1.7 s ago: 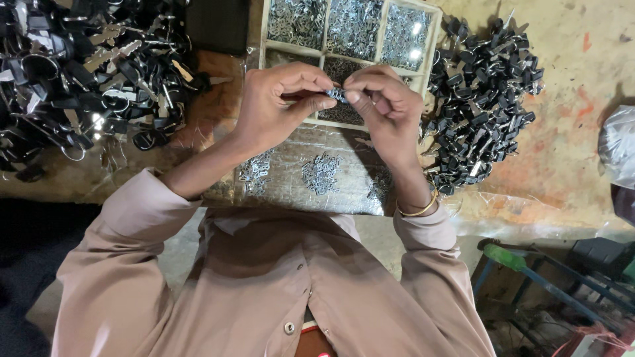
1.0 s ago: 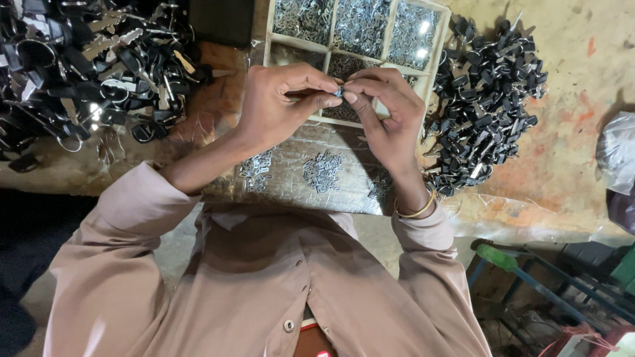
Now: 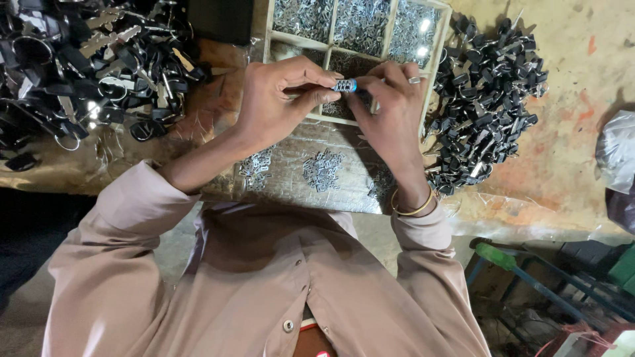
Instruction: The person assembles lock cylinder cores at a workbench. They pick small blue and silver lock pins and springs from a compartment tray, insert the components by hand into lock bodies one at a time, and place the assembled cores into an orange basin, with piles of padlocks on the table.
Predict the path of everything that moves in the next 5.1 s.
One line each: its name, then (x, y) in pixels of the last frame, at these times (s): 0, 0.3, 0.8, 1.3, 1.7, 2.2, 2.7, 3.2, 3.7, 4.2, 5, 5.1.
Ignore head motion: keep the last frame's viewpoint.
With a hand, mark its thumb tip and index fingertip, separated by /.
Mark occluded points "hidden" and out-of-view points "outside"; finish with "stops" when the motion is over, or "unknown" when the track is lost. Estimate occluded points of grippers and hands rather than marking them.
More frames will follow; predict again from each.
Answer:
silver lock core with blue end: (343, 86) (344, 87) (343, 92) (343, 92) (342, 86) (302, 146) (291, 209) (296, 199) (302, 198) stops
left hand: (332, 93)/(332, 82) (332, 92)/(330, 83) (334, 98)/(334, 85) (334, 96)/(334, 84) (331, 90)/(331, 79) (291, 149)/(285, 141) (286, 215)/(283, 202) (290, 208)/(286, 195) (295, 207)/(292, 196) (292, 209)/(291, 195) (295, 205)/(293, 192) (296, 205)/(293, 192)
right hand: (351, 94)/(357, 84) (363, 83)/(368, 74) (355, 96)/(355, 85) (357, 98)/(355, 85) (388, 118)/(392, 109) (371, 179)/(385, 172) (342, 209)/(383, 181) (334, 215)/(336, 208) (311, 206)/(323, 194) (331, 212)/(338, 202) (314, 204)/(318, 197) (316, 206)/(316, 199)

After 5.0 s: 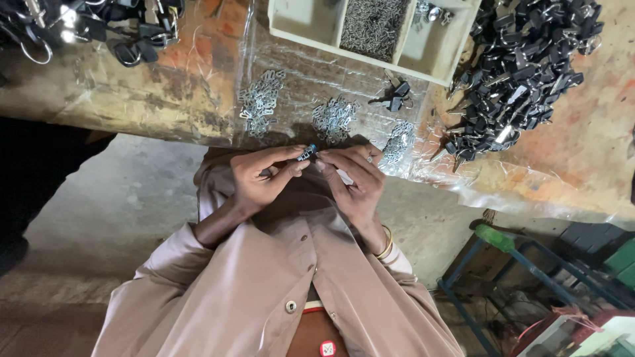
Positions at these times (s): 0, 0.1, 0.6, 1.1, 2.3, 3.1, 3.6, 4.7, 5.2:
silver lock core with blue end: (307, 153) (307, 153) (310, 156) (275, 152) (310, 156) (311, 154) (289, 151) (314, 154) (315, 155)
left hand: (299, 163)/(298, 148) (301, 163)/(299, 148) (300, 167)/(300, 155) (268, 162)/(266, 148) (299, 167)/(301, 153) (303, 165)/(302, 150) (283, 163)/(280, 150) (306, 166)/(306, 150) (306, 166)/(306, 151)
right hand: (320, 162)/(325, 154) (322, 164)/(323, 156) (316, 168)/(319, 158) (307, 168)/(301, 158) (347, 158)/(362, 141) (321, 161)/(333, 151) (308, 160)/(302, 142) (326, 165)/(329, 158) (324, 170)/(325, 161)

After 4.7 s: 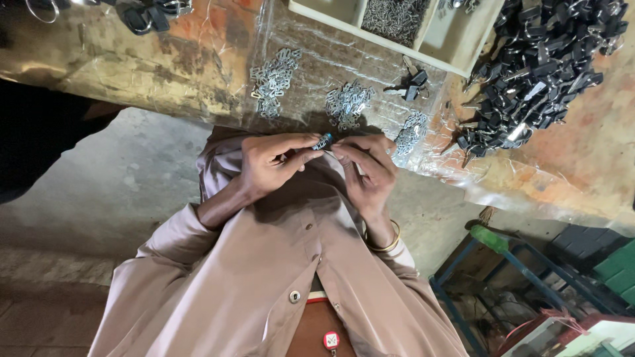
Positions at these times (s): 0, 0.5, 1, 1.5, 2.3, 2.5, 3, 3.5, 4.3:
silver lock core with blue end: (321, 142) (322, 143) (324, 146) (318, 140) (318, 139) (318, 140) (317, 145) (316, 151) (318, 155)
set of black-headed keys: (412, 83) (412, 83) (412, 83) (412, 83) (412, 83) (412, 83) (412, 83) (426, 128) (361, 156)
left hand: (313, 153)/(314, 137) (313, 153)/(314, 138) (313, 156)/(315, 146) (308, 152)/(307, 138) (310, 151)/(309, 134) (309, 150)/(309, 135) (311, 167)/(323, 161) (309, 151)/(314, 139) (311, 156)/(316, 145)
right hand: (335, 153)/(338, 146) (331, 158)/(334, 149) (338, 164)/(332, 149) (346, 160)/(354, 152) (334, 160)/(337, 154) (322, 154)/(332, 141) (317, 179)/(335, 164) (410, 129)/(429, 122) (348, 160)/(354, 149)

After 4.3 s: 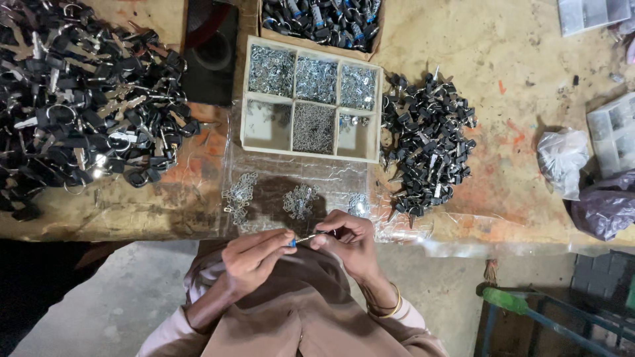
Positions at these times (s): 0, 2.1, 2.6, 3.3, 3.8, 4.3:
left hand: (285, 245)/(286, 233) (268, 105)/(266, 93) (264, 102)/(260, 90) (283, 109)/(283, 99) (279, 113)/(284, 101) (272, 111)/(273, 101)

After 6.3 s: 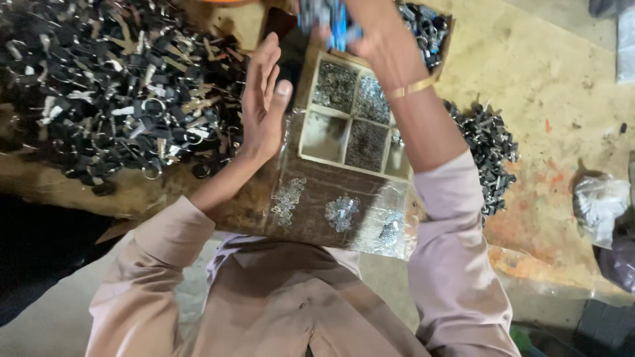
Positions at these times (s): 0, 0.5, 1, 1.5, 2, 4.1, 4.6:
handful of blue and silver lock cores: hidden (329, 119) (320, 135) stops
left hand: (286, 84)/(275, 44) (314, 95)/(324, 75) (320, 97)/(328, 90) (331, 113)/(337, 102) (328, 125)/(338, 83) (280, 76)/(292, 79) (279, 75)/(293, 80)

